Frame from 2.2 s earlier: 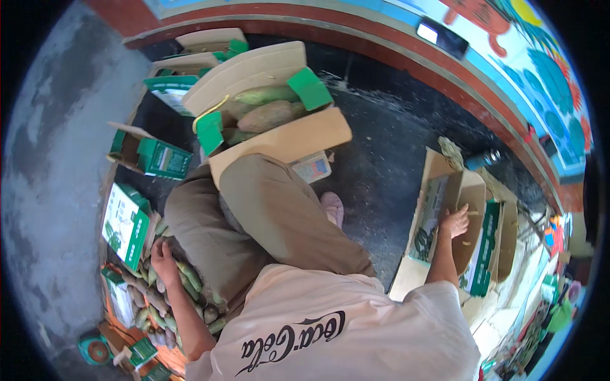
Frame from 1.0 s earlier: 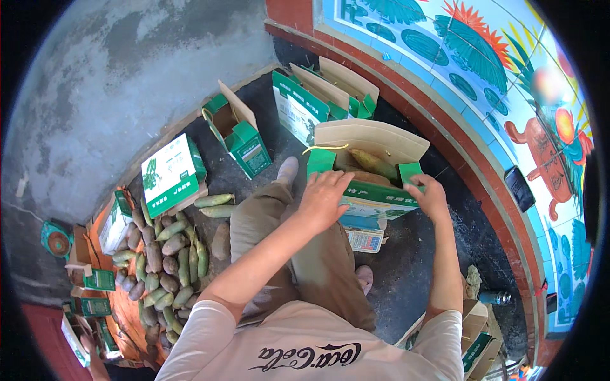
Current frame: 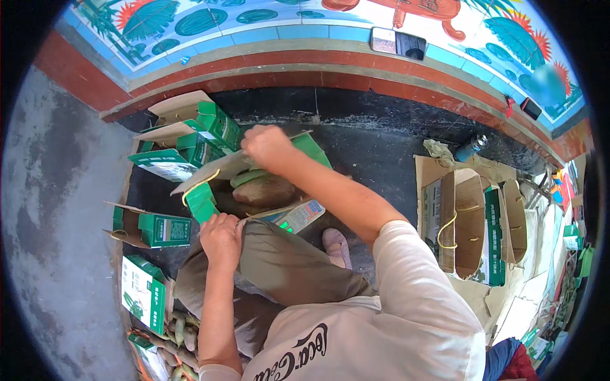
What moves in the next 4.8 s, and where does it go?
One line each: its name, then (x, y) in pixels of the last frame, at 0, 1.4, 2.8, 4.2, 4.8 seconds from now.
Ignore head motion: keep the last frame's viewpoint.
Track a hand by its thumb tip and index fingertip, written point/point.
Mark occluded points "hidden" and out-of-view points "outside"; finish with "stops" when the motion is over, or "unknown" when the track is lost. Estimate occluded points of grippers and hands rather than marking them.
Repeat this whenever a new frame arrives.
green carton filled with radishes: (257, 181) (425, 218) (425, 218) (425, 218) (433, 261)
brown paper bag with yellow handles: (456, 224) (473, 219) (217, 152) (251, 186) (251, 186)
left hand: (243, 226)/(238, 224) (186, 242)/(179, 233) (197, 256)/(185, 247) (190, 260)/(182, 251) (186, 262)/(182, 253)
right hand: (254, 150)/(256, 149) (459, 232)/(461, 231) (322, 145)/(320, 140) (381, 172)/(380, 165) (414, 240)/(415, 231)

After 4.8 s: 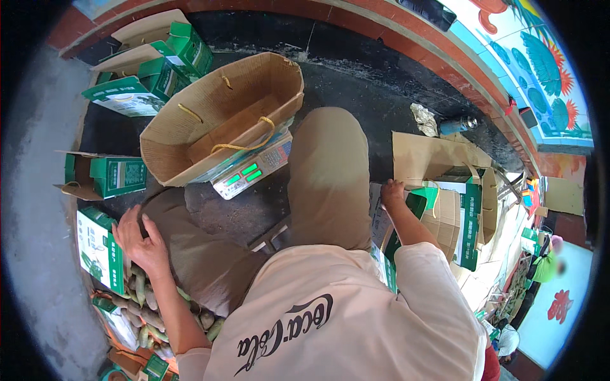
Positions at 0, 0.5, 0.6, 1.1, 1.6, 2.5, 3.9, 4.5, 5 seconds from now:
green carton filled with radishes: (412, 229) (411, 241) (408, 254) (401, 294) hidden hidden hidden hidden hidden
empty green and white carton: (469, 217) (469, 217) (469, 217) (469, 217) (459, 212) (372, 103) (351, 85) (361, 95) (361, 95)
left hand: (144, 217)/(139, 206) (142, 212)/(139, 203) (143, 211)/(140, 202) (146, 202)/(143, 193) (141, 206)/(138, 198) (142, 222)/(136, 214) (217, 271)/(216, 271) (242, 286)/(239, 288) (237, 283)/(227, 285)
right hand: (388, 200)/(389, 191) (414, 211)/(416, 208) (421, 228)/(422, 225) (424, 296)/(428, 295) (466, 223)/(478, 217) (413, 91)/(408, 84) (402, 92)/(396, 81) (269, 127)/(253, 119) (267, 130)/(258, 124)

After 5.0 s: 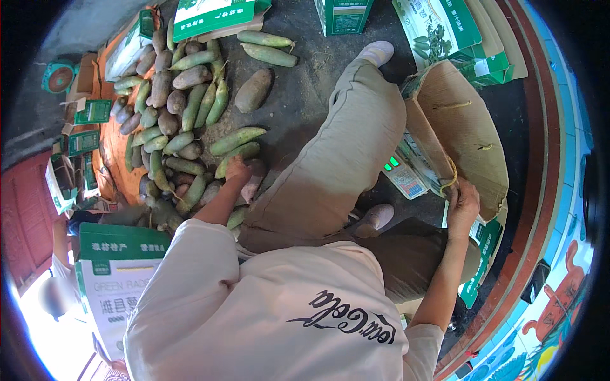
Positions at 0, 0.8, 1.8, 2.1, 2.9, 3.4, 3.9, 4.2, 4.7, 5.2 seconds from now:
green radish: hidden hidden (237, 60) (400, 65) hidden hidden hidden hidden (427, 121) (427, 121)
large green radish: hidden (216, 144) (216, 144) hidden hidden (217, 142) (218, 143) (216, 123) (213, 122) (228, 115)
purple-brown radish: (252, 181) (260, 123) stops
left hand: (252, 169)/(242, 157) (257, 157)/(257, 152) (238, 91)/(216, 79) (412, 100)/(402, 62) (276, 84)/(272, 75) (233, 152)/(213, 146) (233, 147)/(224, 152) (240, 139)/(236, 142) (242, 127)/(240, 133) (248, 116)/(250, 120)
right hand: (454, 188)/(459, 180) (470, 194)/(472, 190) (438, 175)/(445, 171) (438, 173)/(445, 170) (442, 175)/(449, 173) (447, 177)/(453, 173) (448, 183)/(457, 176) (448, 183)/(456, 174) (444, 184)/(451, 182) (441, 180)/(449, 177)

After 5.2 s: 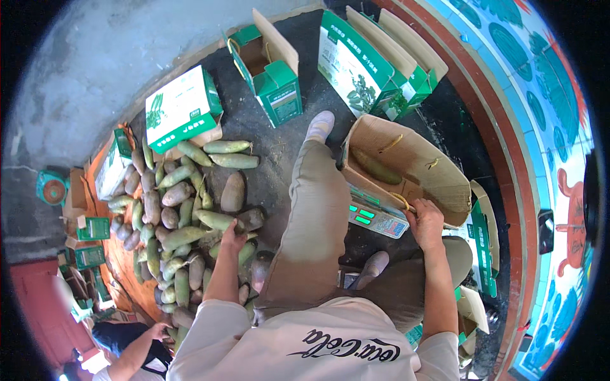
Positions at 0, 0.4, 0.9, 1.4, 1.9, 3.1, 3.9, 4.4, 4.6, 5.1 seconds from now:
large green radish: (217, 221) (227, 194) (308, 122) (390, 164) (370, 161) stops
left hand: (234, 218)/(238, 221) (227, 211)/(235, 209) (274, 156)/(274, 141) (384, 163)/(377, 144) (257, 170)/(258, 163) unknown
right hand: (410, 214)/(415, 207) (403, 210)/(410, 205) (399, 205)/(406, 201) (399, 205)/(405, 199) (400, 204)/(407, 200) (402, 210)/(411, 207) (393, 210)/(402, 204) (396, 211)/(405, 206) stops

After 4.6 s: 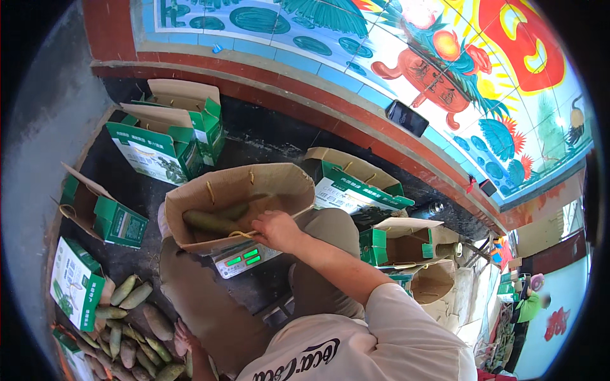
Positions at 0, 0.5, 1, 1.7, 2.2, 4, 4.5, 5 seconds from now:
brown paper bag with yellow handles: (239, 206) (236, 206) (225, 208) (231, 210) stops
purple-brown radish: hidden hidden hidden (109, 314) (202, 216) hidden hidden hidden
right hand: (256, 241)/(256, 231) (255, 240)/(256, 230) (250, 241)/(252, 232) (248, 241)/(250, 234) (246, 237)/(244, 235) (261, 232)/(259, 222) (263, 238)/(262, 229) (257, 240)/(259, 231)

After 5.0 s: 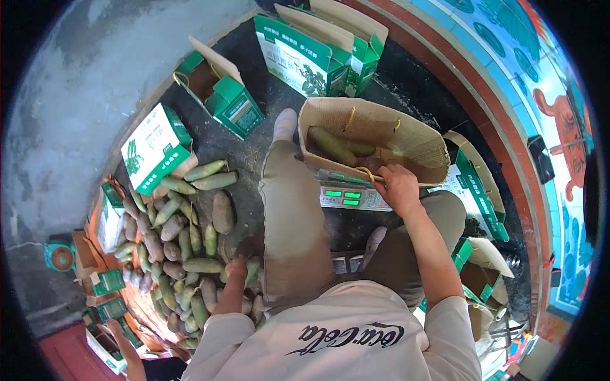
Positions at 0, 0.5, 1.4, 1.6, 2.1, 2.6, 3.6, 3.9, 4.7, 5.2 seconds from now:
green radish: (232, 267) (192, 187) (383, 149) stops
green radish: (252, 271) (252, 271) (252, 271) (252, 271) (252, 271) (239, 279) (237, 270) (213, 220) (354, 145) (354, 145)
purple-brown radish: (272, 279) (272, 279) (272, 279) (272, 279) (272, 279) (272, 279) hidden hidden hidden (240, 272)
left hand: (245, 264)/(241, 259) (174, 209)/(167, 203) (216, 178)/(216, 170) (221, 226)/(219, 222) (263, 277)/(254, 263) (265, 269)/(263, 253) (242, 268)/(240, 257) (210, 229)/(195, 217) (285, 139)/(274, 116) (246, 252)/(239, 244)

